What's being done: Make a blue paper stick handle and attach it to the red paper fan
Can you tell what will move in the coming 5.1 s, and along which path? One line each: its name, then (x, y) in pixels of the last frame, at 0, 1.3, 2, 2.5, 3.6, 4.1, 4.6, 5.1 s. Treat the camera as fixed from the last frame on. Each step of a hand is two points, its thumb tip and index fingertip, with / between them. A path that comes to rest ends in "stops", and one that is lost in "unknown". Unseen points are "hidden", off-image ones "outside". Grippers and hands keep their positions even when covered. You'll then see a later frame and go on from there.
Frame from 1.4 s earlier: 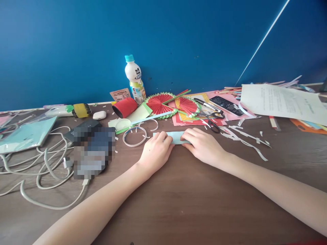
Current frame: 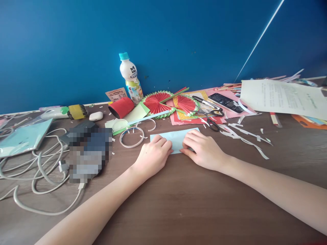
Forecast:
left hand: (171, 150)/(167, 152) (171, 150)/(167, 150) (170, 146)/(166, 150) (168, 144)/(166, 148) (167, 145)/(165, 146) (165, 141)/(164, 143) (168, 144)/(163, 146) (164, 140)/(163, 142)
right hand: (181, 149)/(188, 151) (181, 148)/(186, 148) (181, 142)/(185, 144) (180, 144)/(186, 144) (180, 143)/(187, 144) (182, 141)/(188, 143) (181, 140)/(189, 142) (182, 138)/(188, 138)

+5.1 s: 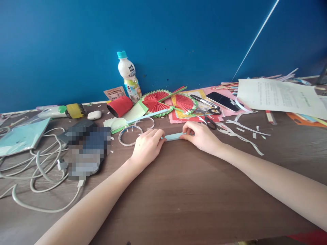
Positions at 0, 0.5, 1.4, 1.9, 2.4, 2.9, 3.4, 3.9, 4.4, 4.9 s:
left hand: (162, 138)/(161, 140) (163, 140)/(161, 142) (161, 136)/(160, 140) (161, 140)/(171, 136) (162, 144)/(171, 137) (170, 147)/(172, 136) (167, 143)/(167, 141) (162, 141)/(167, 135) (167, 139)/(163, 142) (167, 141)/(164, 144)
right hand: (180, 136)/(185, 136) (180, 135)/(186, 136) (183, 132)/(187, 135) (183, 131)/(188, 130) (190, 124)/(188, 126) (186, 131)/(189, 133) (186, 126)/(191, 126) (190, 120)/(189, 123) (193, 122)/(181, 127) (193, 123)/(185, 127)

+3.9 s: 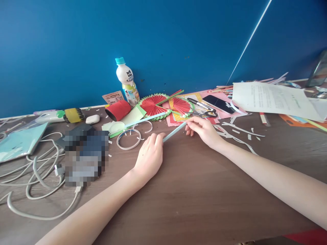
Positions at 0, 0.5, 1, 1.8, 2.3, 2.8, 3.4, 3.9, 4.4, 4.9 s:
light blue paper rolled into a stick: (171, 135) (173, 138) (172, 138) (172, 139) (172, 139) (171, 139) (171, 139) (169, 132) (157, 119) (151, 111)
left hand: (160, 144)/(164, 139) (164, 143)/(161, 145) (165, 144)/(162, 147) (165, 145)/(162, 148) (165, 145)/(161, 150) (166, 144)/(162, 148) (163, 143)/(158, 148) (157, 138)/(159, 140) (134, 126)/(136, 127) (126, 141)/(128, 143)
right hand: (187, 123)/(186, 127) (189, 125)/(178, 130) (189, 126)/(181, 131) (188, 126)/(183, 131) (186, 127)/(183, 134) (180, 137)/(174, 137) (177, 138)/(173, 138) (178, 132)/(174, 132) (183, 123)/(177, 123) (168, 112)/(161, 111)

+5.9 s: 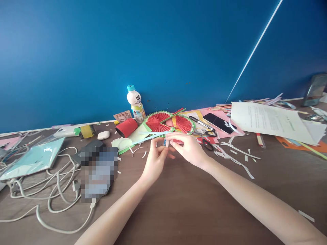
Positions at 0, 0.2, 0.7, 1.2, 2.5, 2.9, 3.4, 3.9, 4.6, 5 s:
thin roll of double-sided tape: (163, 146) (163, 148) (161, 151) (153, 155) (153, 153) (157, 157) stops
black-handled scissors: (205, 144) (205, 144) (205, 144) (208, 141) (198, 145) (186, 151) (183, 153) stops
left hand: (168, 148)/(165, 142) (170, 151)/(169, 145) (165, 148)/(164, 145) (161, 146)/(159, 141) (157, 145)/(154, 135) (163, 151)/(161, 138) (166, 154)/(164, 142) (167, 154)/(167, 142) (167, 154)/(167, 143) (167, 152)/(163, 139)
right hand: (172, 142)/(165, 142) (171, 143)/(167, 146) (210, 131)/(202, 129) (214, 137)/(206, 134) (194, 152)/(184, 143) (185, 160)/(177, 156) (184, 163)/(175, 158) (182, 164)/(176, 160) (184, 167)/(176, 161) (184, 164)/(177, 160)

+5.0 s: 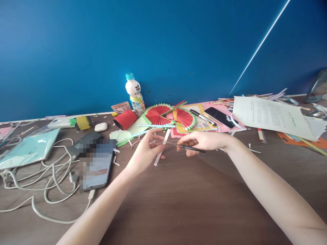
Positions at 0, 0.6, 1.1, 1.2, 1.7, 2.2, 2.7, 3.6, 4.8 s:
thin roll of double-sided tape: (159, 151) (164, 155) (157, 151) (158, 151) (160, 152) (161, 152) (162, 153) (162, 154) (147, 139)
black-handled scissors: (184, 146) (188, 140) (193, 142) (190, 145) (187, 146) (186, 146) (187, 148) (188, 148) (186, 151)
short white tape strip: hidden (166, 135) (159, 129) (162, 129) (165, 130) (165, 130) (166, 128) (166, 129) hidden
left hand: (168, 144)/(163, 131) (168, 144)/(167, 144) (164, 144)/(163, 134) (166, 145)/(165, 135) (167, 147)/(167, 136) (167, 147)/(167, 136) (169, 149)/(168, 135) (169, 150)/(168, 136) (151, 146)/(154, 132)
right hand: (185, 157)/(177, 153) (185, 146)/(176, 142) (192, 150)/(181, 145) (190, 153)/(180, 148) (188, 155)/(177, 149) (188, 156)/(177, 150) (189, 157)/(177, 150) (190, 156)/(179, 152) (194, 135)/(186, 135)

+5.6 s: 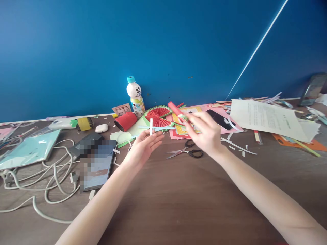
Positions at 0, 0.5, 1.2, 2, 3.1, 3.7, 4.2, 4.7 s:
small red paper fan with green rim: (179, 114) (167, 135) (172, 139) (173, 139) (173, 140) (170, 143) stops
short white tape strip: (151, 127) (149, 127) (169, 140) (168, 140) (167, 142) stops
left hand: (157, 134)/(156, 134) (162, 138)/(153, 133) (161, 140)/(158, 149) (161, 141)/(161, 150) (161, 142)/(161, 152) (163, 143)/(160, 153) stops
right hand: (188, 123)/(180, 115) (172, 143)/(165, 141) (175, 138)/(173, 137) (175, 140)/(173, 140) (175, 142)/(171, 139) (175, 142)/(168, 144) (175, 143)/(169, 145) (179, 142)/(173, 143)

